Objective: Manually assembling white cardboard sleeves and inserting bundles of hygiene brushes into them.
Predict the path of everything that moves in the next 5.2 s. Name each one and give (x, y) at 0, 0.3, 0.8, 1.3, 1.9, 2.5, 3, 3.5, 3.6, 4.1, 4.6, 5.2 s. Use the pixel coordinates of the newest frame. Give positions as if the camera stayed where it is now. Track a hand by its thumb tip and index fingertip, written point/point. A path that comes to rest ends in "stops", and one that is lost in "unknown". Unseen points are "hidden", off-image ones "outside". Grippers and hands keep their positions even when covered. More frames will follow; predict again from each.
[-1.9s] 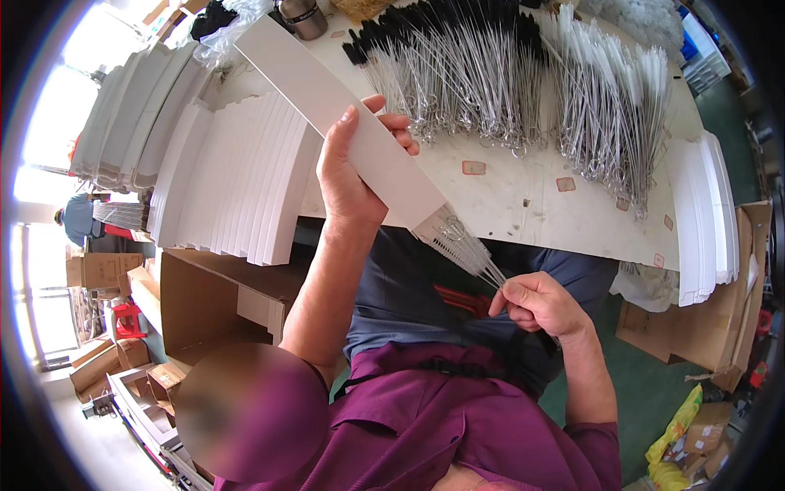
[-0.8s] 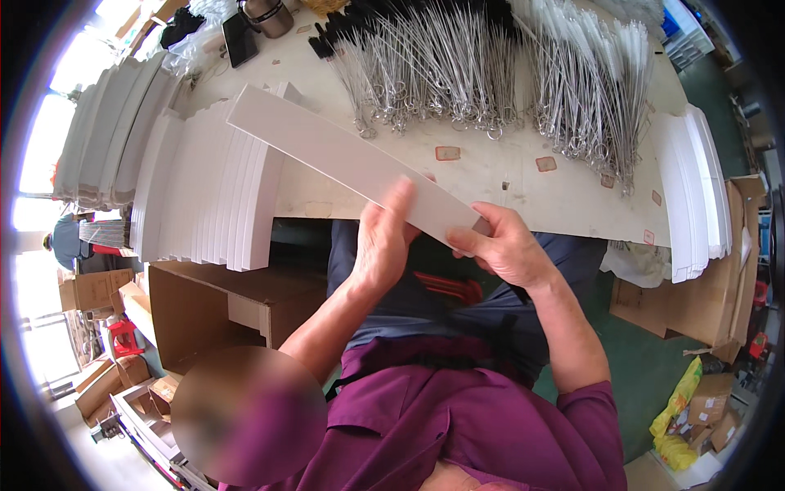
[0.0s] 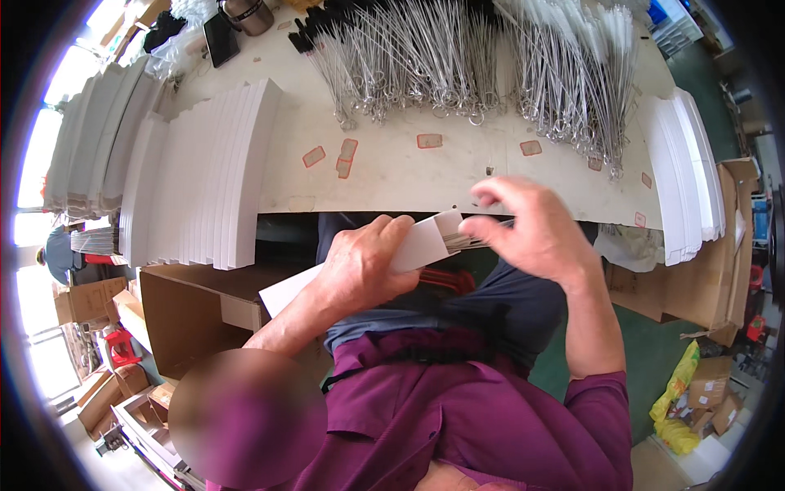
white cardboard sleeve: (365, 263) (375, 262) (383, 265) (381, 263) (388, 267) (411, 261) (423, 264) (429, 268) (429, 267) (425, 267) (423, 264) (417, 265)
bundle of black and white brushes: (459, 242) (473, 236) (470, 241) (464, 238) (450, 223) hidden hidden hidden hidden hidden hidden hidden
left hand: (411, 266)/(408, 226) (417, 267)/(414, 224) (426, 266)/(422, 224) (420, 266)/(418, 221) (427, 271)/(421, 226) (438, 276)/(434, 218) (445, 273)/(445, 234) (453, 279)/(440, 232) (453, 279)/(436, 231) (445, 276)/(431, 243) (444, 271)/(427, 234) (433, 277)/(421, 239)
right hand: (469, 222)/(486, 193) (508, 194)/(508, 204) (481, 207)/(478, 203) (478, 219)/(473, 214) (455, 231)/(461, 199) (469, 250)/(457, 238) (460, 250)/(461, 224) (454, 249)/(458, 249) (450, 250)/(453, 251) (447, 244)/(449, 250) (442, 254)/(442, 238) (452, 246)/(450, 222)

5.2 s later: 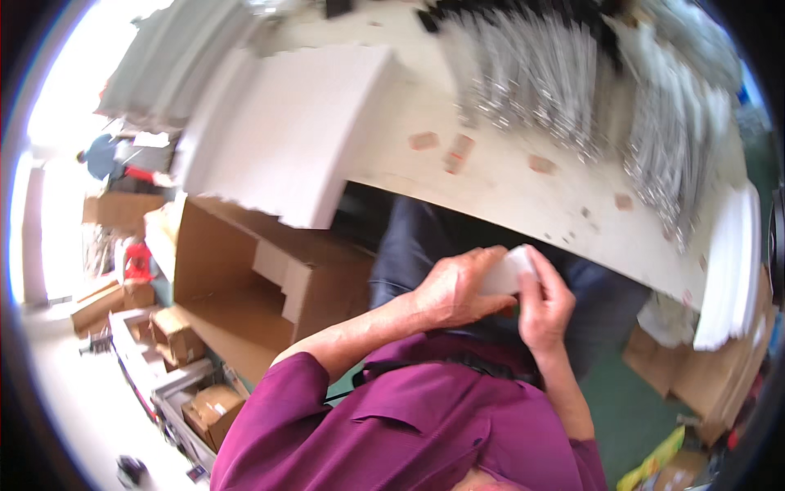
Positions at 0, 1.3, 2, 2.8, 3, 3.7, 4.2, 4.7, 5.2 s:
white cardboard sleeve: (493, 280) (350, 137) stops
white cardboard sleeve: hidden hidden (721, 257) (675, 175) (554, 212) (502, 197) (483, 199) (463, 213) (489, 207)
left hand: (501, 294)/(500, 255) (322, 136)/(315, 106) (458, 165)/(461, 148) (489, 198)/(501, 182) (539, 264)/(566, 236) (573, 233)/(576, 212) (553, 222)/(547, 198) (528, 228)/(525, 201) (545, 224)/(552, 192)
right hand: (528, 271)/(532, 247) (571, 232)/(570, 230) (694, 318)/(713, 312) (654, 303)/(681, 272) (604, 297)/(632, 254) (602, 260)/(625, 224) (576, 226)/(592, 197) (553, 223)/(582, 193) (588, 235)/(599, 216)

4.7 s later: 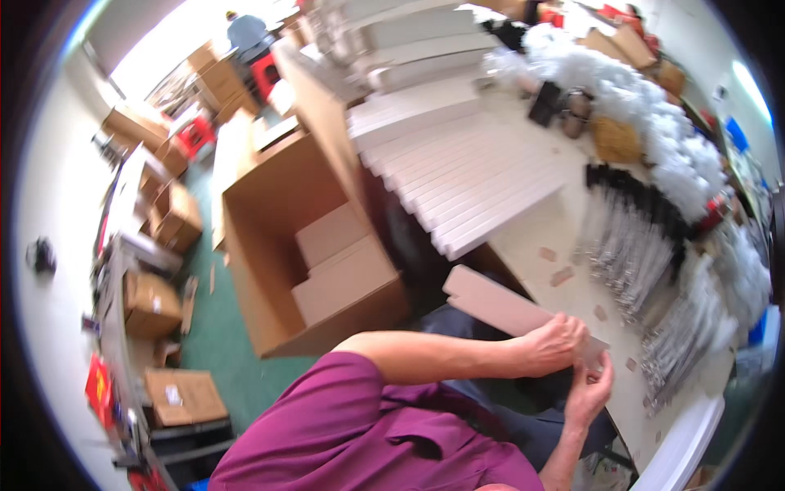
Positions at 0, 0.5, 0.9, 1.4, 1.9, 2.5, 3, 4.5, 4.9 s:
white cardboard sleeve: (527, 319) (551, 325) (553, 317) (566, 324) (566, 326) (573, 332) (569, 337) (535, 362) (520, 371)
left hand: (564, 354)/(573, 335) (579, 356)/(595, 337) (576, 355)/(602, 338) (576, 357)/(606, 341) (574, 367)/(602, 347) (566, 345)/(592, 318) (554, 354)/(583, 316) (546, 384)/(570, 355) (538, 390)/(572, 360)
right hand: (581, 359)/(607, 351) (599, 378)/(610, 371) (607, 378)/(605, 373) (623, 383)/(609, 376) (586, 378)/(615, 355) (589, 372)/(613, 350) (573, 374)/(602, 352) (578, 391)/(600, 383) (560, 389)/(558, 386)

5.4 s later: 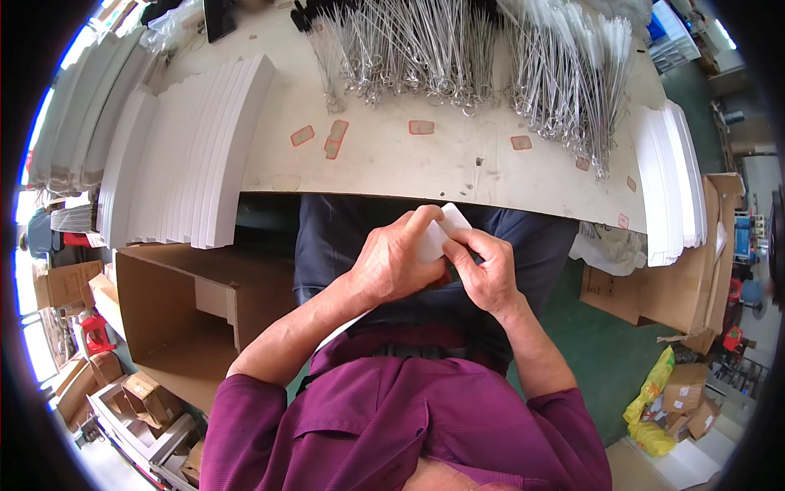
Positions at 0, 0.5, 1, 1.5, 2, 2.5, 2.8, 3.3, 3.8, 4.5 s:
white cardboard sleeve: (405, 259) (423, 255) (426, 257) (424, 252) (425, 250) (387, 168) (388, 164) (375, 167) stops
bunch of black-bristled wire brushes: hidden hidden hidden hidden hidden (317, 54) (317, 54) (312, 55) (312, 53) (303, 61)
left hand: (441, 264)/(438, 213) (448, 263)/(435, 212) (443, 267)/(432, 229) (439, 264)/(426, 216) (439, 263)/(431, 216) (405, 182)/(403, 140) (343, 106)/(337, 90) (333, 115)/(333, 112) (347, 127)/(337, 124) (336, 137)/(332, 131)
right hand: (446, 243)/(446, 229) (449, 241)/(447, 231) (453, 228)/(451, 233) (443, 243)/(443, 221) (438, 245)/(444, 216) (499, 170)/(518, 142) (485, 170)/(497, 144) (475, 157)/(483, 134) (346, 91)/(333, 78) (329, 105)/(344, 104)

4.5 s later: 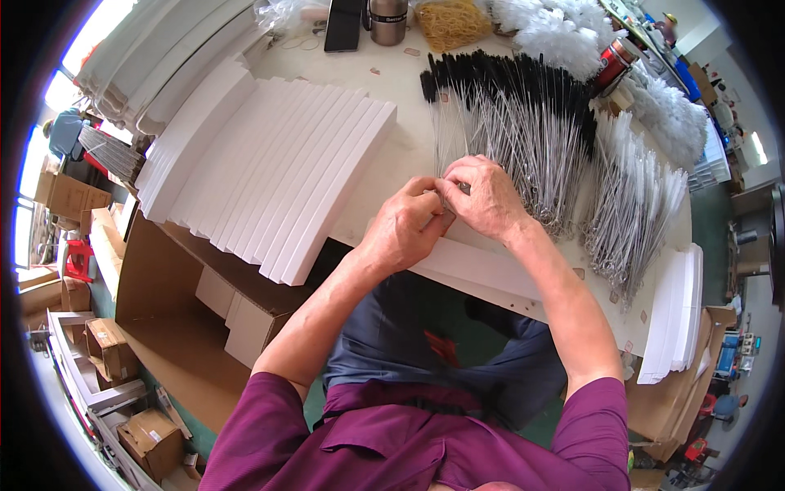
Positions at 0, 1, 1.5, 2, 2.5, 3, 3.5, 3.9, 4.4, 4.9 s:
bunch of black-bristled wire brushes: (442, 137) (436, 92) (422, 68) (431, 67) (457, 139) (409, 119) (551, 240) (556, 317) (582, 344) (631, 329)
single black-bristled wire brush: hidden hidden (437, 114) (444, 102) (451, 83) (469, 107) hidden hidden hidden hidden
left hand: (439, 220)/(438, 213) (419, 117)/(420, 123) (371, 23)/(379, 33) (358, 9)/(366, 21) (413, 166)/(412, 159) (276, 36)/(311, 48) (471, 116)/(489, 133) (510, 244)/(504, 247) (507, 328)/(508, 319) (549, 343)/(535, 351)
right hand: (442, 187)/(452, 189) (454, 191)/(455, 156) (441, 171)/(452, 150) (445, 129)/(454, 143) (449, 134)/(455, 138) (476, 120)/(475, 121) (552, 253)/(515, 252) (541, 319)/(529, 318) (559, 338)/(563, 333) (612, 337)/(595, 313)

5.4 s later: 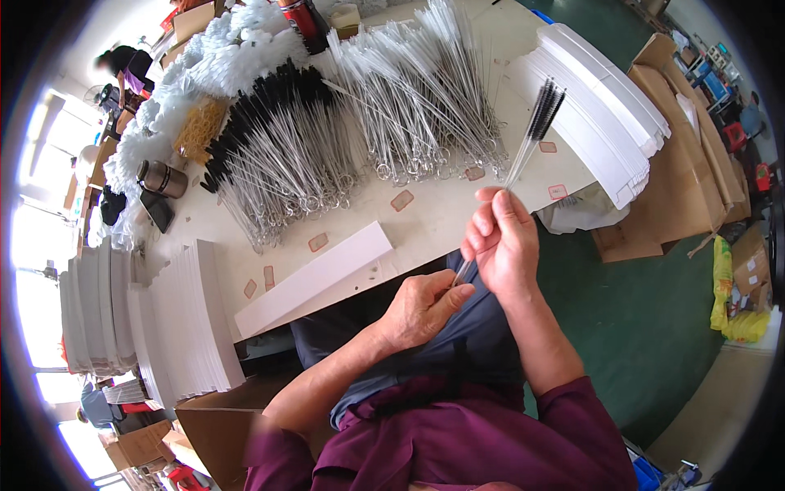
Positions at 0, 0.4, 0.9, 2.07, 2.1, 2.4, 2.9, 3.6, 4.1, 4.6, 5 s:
bunch of black-bristled wire brushes: (508, 184) (536, 172) (522, 159) (456, 112) (457, 113) (459, 110) (343, 248) (349, 243) (367, 253) (381, 258) (390, 258)
bunch of white-bristled wire brushes: (476, 98) (476, 98) (471, 107) (357, 60) (350, 61) (252, 131) (333, 244) (353, 273) (366, 272) (376, 274) (392, 269)
left hand: (466, 286)/(455, 303) (448, 195)/(443, 192) (497, 190)/(480, 182) (291, 77)/(303, 84) (264, 73)/(277, 79) (107, 131)/(130, 127) (182, 175)/(196, 194) (263, 228)/(258, 235) (278, 236)/(271, 246) (287, 236)/(283, 247) (297, 247)/(293, 253)
right hand: (507, 191)/(481, 192) (534, 169)/(518, 172) (522, 167)/(506, 182) (451, 106)/(439, 117) (450, 105)/(438, 117) (455, 104)/(442, 116) (324, 207)/(321, 246) (375, 268)/(368, 287) (390, 275)/(384, 287) (400, 281)/(397, 286) (407, 279)/(406, 283)

